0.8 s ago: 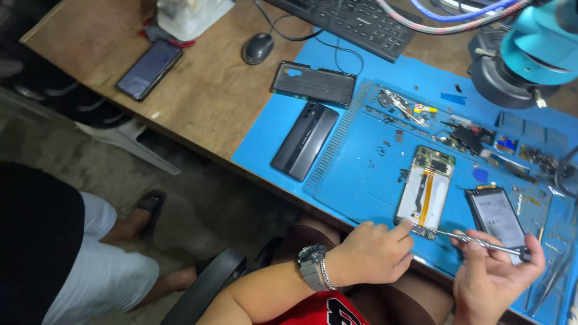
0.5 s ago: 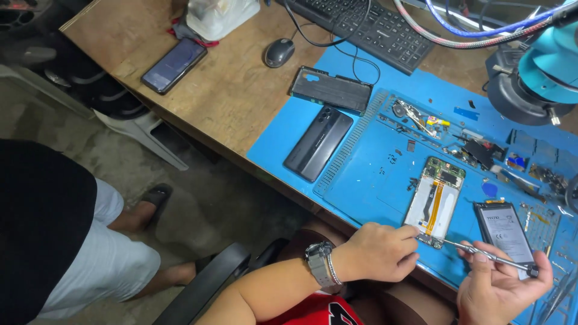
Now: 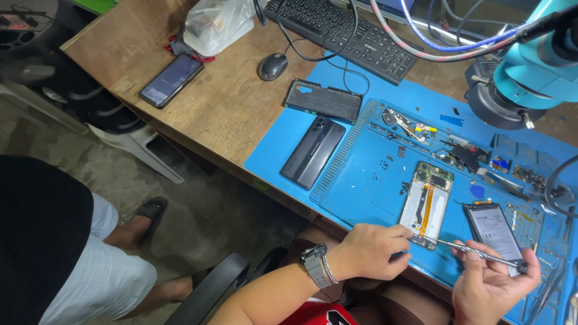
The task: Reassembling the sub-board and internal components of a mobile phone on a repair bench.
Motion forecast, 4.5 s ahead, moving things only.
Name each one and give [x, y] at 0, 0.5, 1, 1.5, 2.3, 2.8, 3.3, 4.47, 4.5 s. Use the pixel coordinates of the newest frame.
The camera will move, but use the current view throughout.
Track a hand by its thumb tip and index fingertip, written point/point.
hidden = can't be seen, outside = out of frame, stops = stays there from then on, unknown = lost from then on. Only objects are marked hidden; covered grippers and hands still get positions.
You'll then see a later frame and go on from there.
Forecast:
silver precision screwdriver: [479, 253] [479, 256] [478, 255] [481, 257] [481, 259] [483, 256] [485, 259] [448, 244] [446, 243]
left hand: [408, 256]/[403, 250] [409, 256]/[402, 252] [408, 257]/[401, 253] [408, 256]/[401, 253] [408, 257]/[402, 253] [410, 272]/[416, 238] [407, 268]/[416, 238] [307, 129]/[295, 77] [284, 100]/[262, 45]
right hand: [471, 252]/[522, 252] [471, 254]/[522, 253] [471, 254]/[521, 253] [471, 255]/[523, 255] [471, 256]/[524, 256] [477, 254]/[529, 257] [479, 258]/[534, 263] [438, 238]/[486, 243] [439, 238]/[485, 243]

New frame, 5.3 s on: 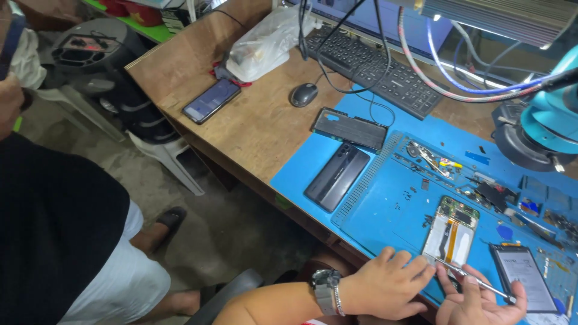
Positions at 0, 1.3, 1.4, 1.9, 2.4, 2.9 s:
silver precision screwdriver: [477, 281] [502, 299] [500, 298] [496, 298] [491, 296] [489, 297]
left hand: [424, 311]/[430, 267] [432, 319]/[448, 278] [430, 316]/[448, 278] [431, 313]/[448, 281] stops
right hand: [471, 278]/[514, 285] [498, 297]/[572, 315] [495, 296]/[567, 313] [493, 296]/[557, 306] [488, 295]/[552, 302] [487, 296]/[549, 302]

